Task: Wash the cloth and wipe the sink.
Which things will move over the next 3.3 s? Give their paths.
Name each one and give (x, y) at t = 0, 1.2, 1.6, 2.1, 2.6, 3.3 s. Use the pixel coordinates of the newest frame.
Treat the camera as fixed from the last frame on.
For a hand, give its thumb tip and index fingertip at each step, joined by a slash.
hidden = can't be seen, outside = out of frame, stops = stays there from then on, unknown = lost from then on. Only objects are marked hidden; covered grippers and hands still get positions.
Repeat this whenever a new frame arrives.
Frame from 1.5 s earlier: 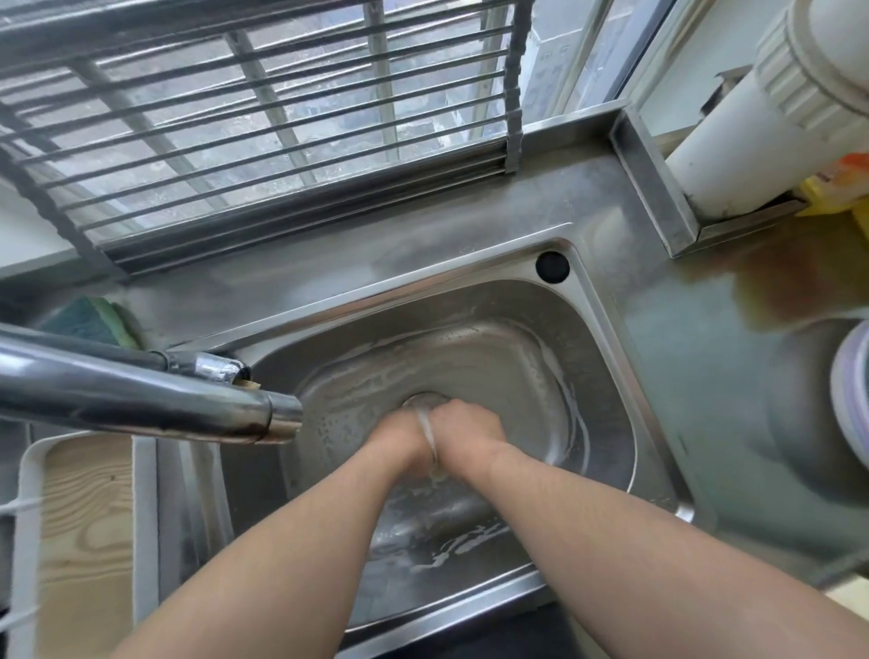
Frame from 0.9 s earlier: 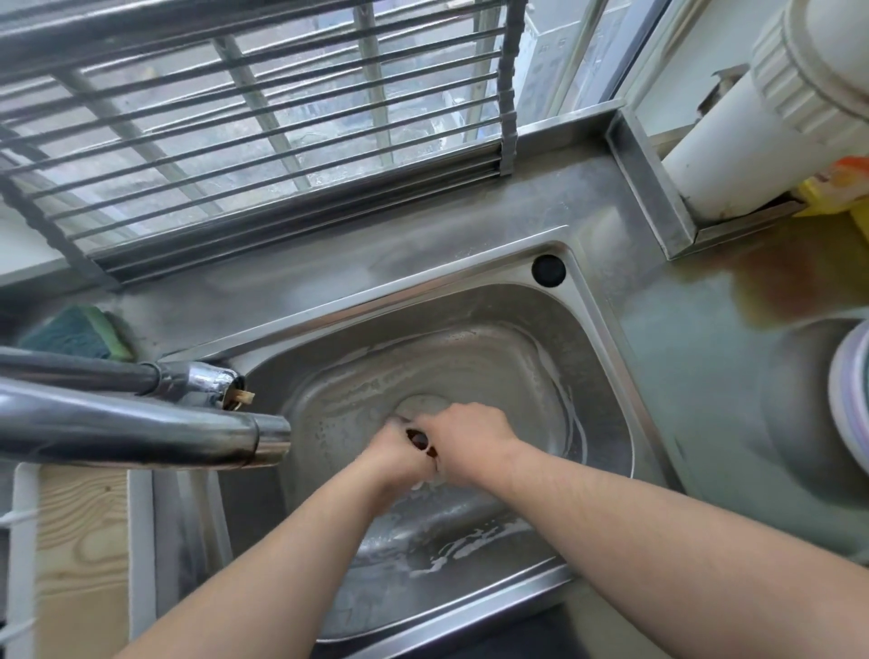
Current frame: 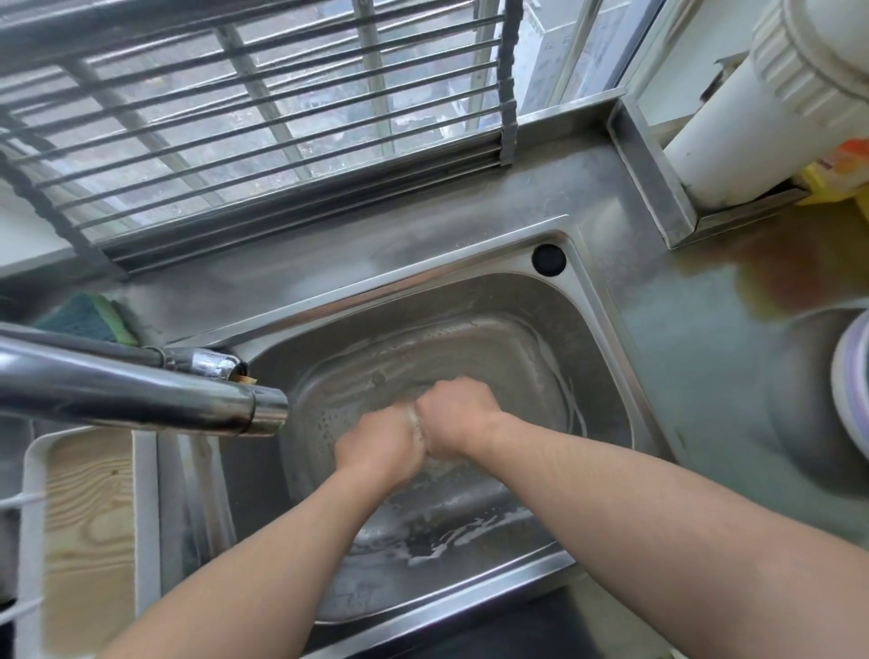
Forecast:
red and dark gray cloth: (418, 429) (361, 439) (357, 492) (351, 513) (348, 482) (423, 410)
chrome faucet valve with brass stem: (220, 365) (220, 365) (224, 359) (230, 350) (236, 341) (214, 363)
left hand: (412, 428)/(412, 426) (345, 465)/(369, 412) (355, 472)/(370, 448) (332, 482)/(366, 470) (326, 457)/(359, 440) (403, 373)/(434, 371)
right hand: (427, 426)/(426, 422) (501, 423)/(499, 408) (410, 389)/(399, 377) (268, 365)/(268, 375) (256, 371)/(250, 370) (426, 357)/(444, 383)

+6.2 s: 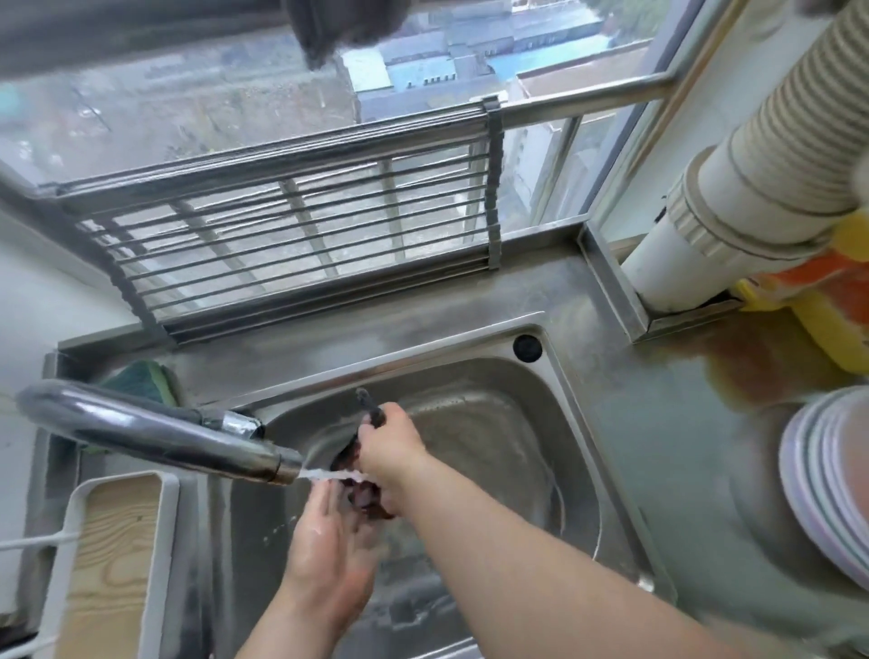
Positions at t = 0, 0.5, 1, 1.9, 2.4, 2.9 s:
red and dark gray cloth: (361, 476) hidden hidden (360, 500) (392, 457) (403, 476)

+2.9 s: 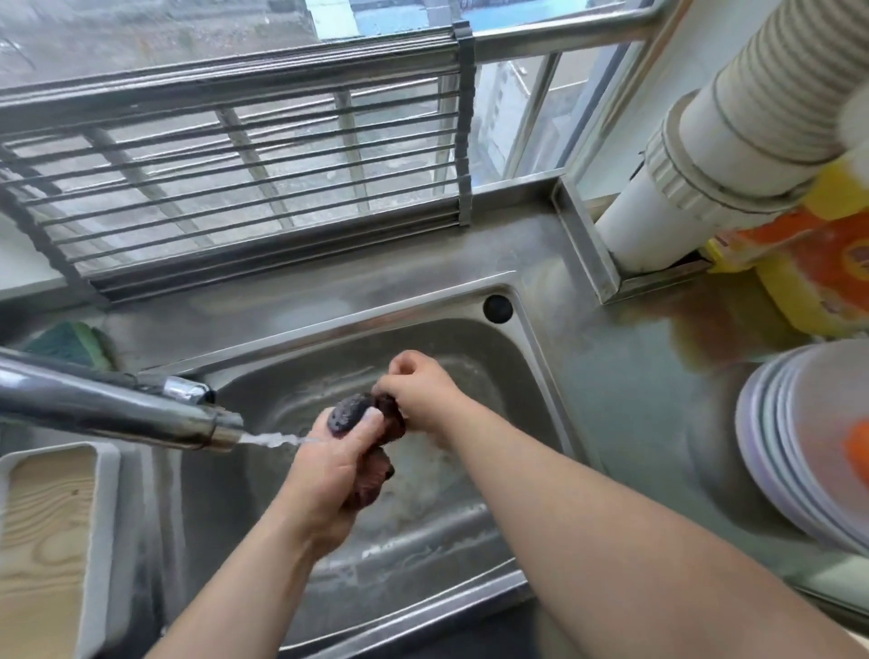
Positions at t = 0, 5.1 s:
red and dark gray cloth: (367, 442) (363, 482)
right hand: (382, 389)/(388, 390) (345, 397)/(366, 421)

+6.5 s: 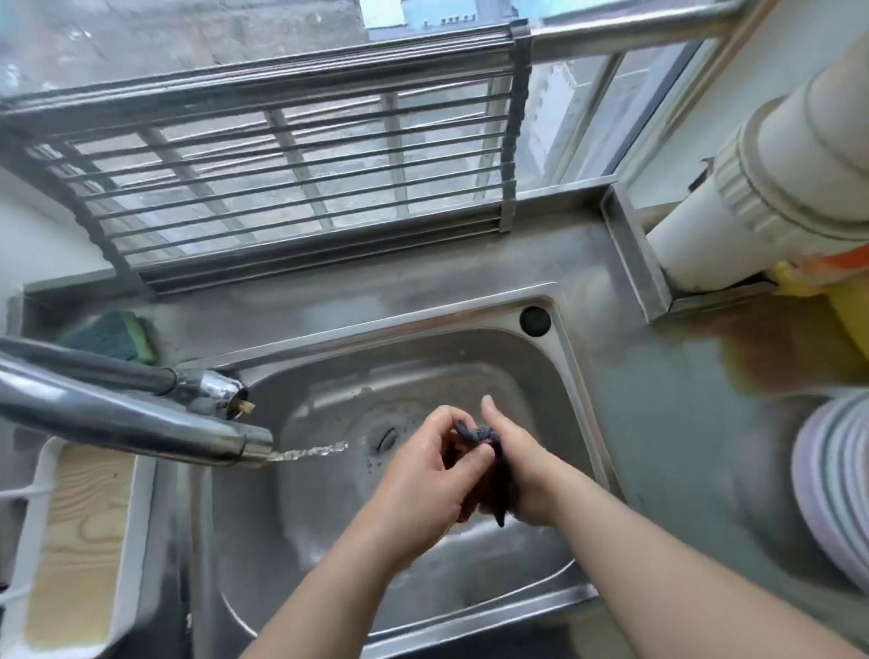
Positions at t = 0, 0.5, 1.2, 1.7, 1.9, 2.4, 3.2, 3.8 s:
red and dark gray cloth: (481, 469) (487, 457) (463, 478) (479, 454) (460, 518) hidden hidden (410, 467)
left hand: (487, 445)/(476, 443) (492, 398)/(481, 412) (469, 416)/(467, 433) (454, 501)/(458, 473) (459, 518)/(475, 453) (390, 493)/(397, 487) (395, 508)/(407, 474) (404, 485)/(411, 461)
right hand: (480, 392)/(443, 456) (532, 429)/(442, 443) (444, 524)/(453, 502) (448, 471)/(447, 467) (440, 538)/(448, 521) (425, 486)/(415, 484) (416, 522)/(423, 509) (426, 476)/(417, 442)

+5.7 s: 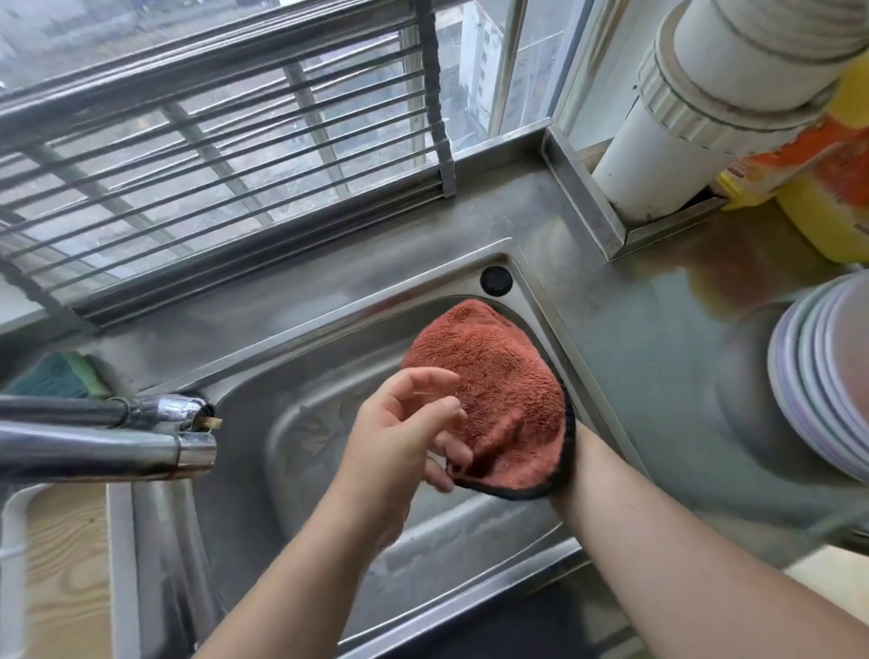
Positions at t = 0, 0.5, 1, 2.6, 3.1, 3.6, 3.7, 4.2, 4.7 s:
red and dark gray cloth: (492, 397) (417, 507) (351, 604) hidden hidden (468, 332) (463, 334) (313, 414) (317, 413)
left hand: (454, 408)/(459, 390) (412, 420)/(427, 420) (293, 527)/(313, 512) unknown

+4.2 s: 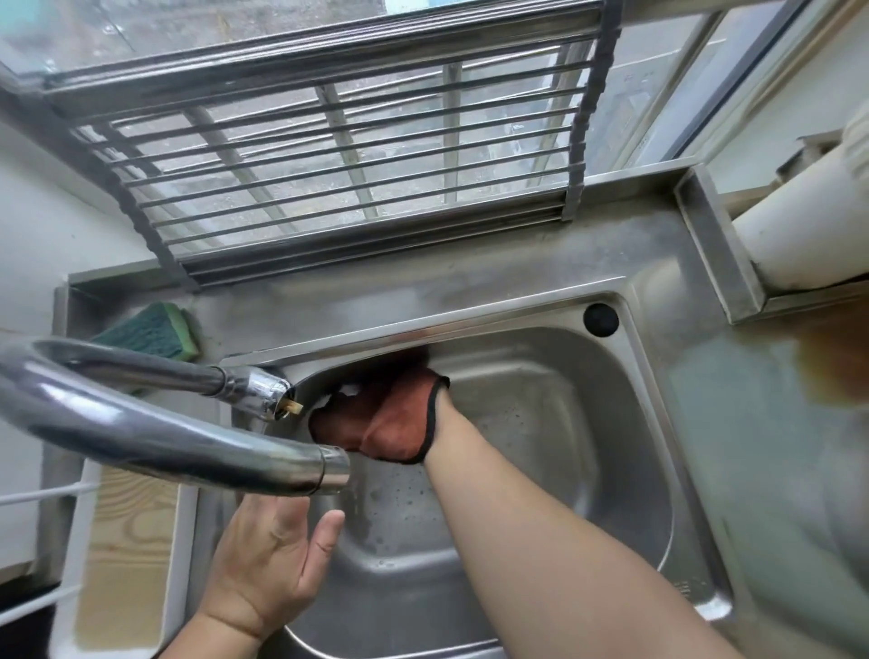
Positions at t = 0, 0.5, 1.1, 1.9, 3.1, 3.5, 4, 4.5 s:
red and dark gray cloth: (383, 416) (389, 417) (543, 448) (424, 542) (393, 454) (422, 467) (502, 468) (401, 469)
left hand: (339, 501)/(318, 462) (342, 499)/(320, 464) (349, 501)/(325, 466) (342, 513)/(329, 470) (351, 517)/(338, 475) (351, 517)/(335, 482) (352, 518)/(337, 477) (351, 518)/(339, 473)
right hand: (347, 398)/(336, 403) (365, 423)/(381, 441) (543, 493)/(544, 446) (424, 487)/(408, 518) (379, 552)/(326, 452) (478, 542)/(388, 473) (505, 521)/(468, 484) (386, 536)/(348, 464)

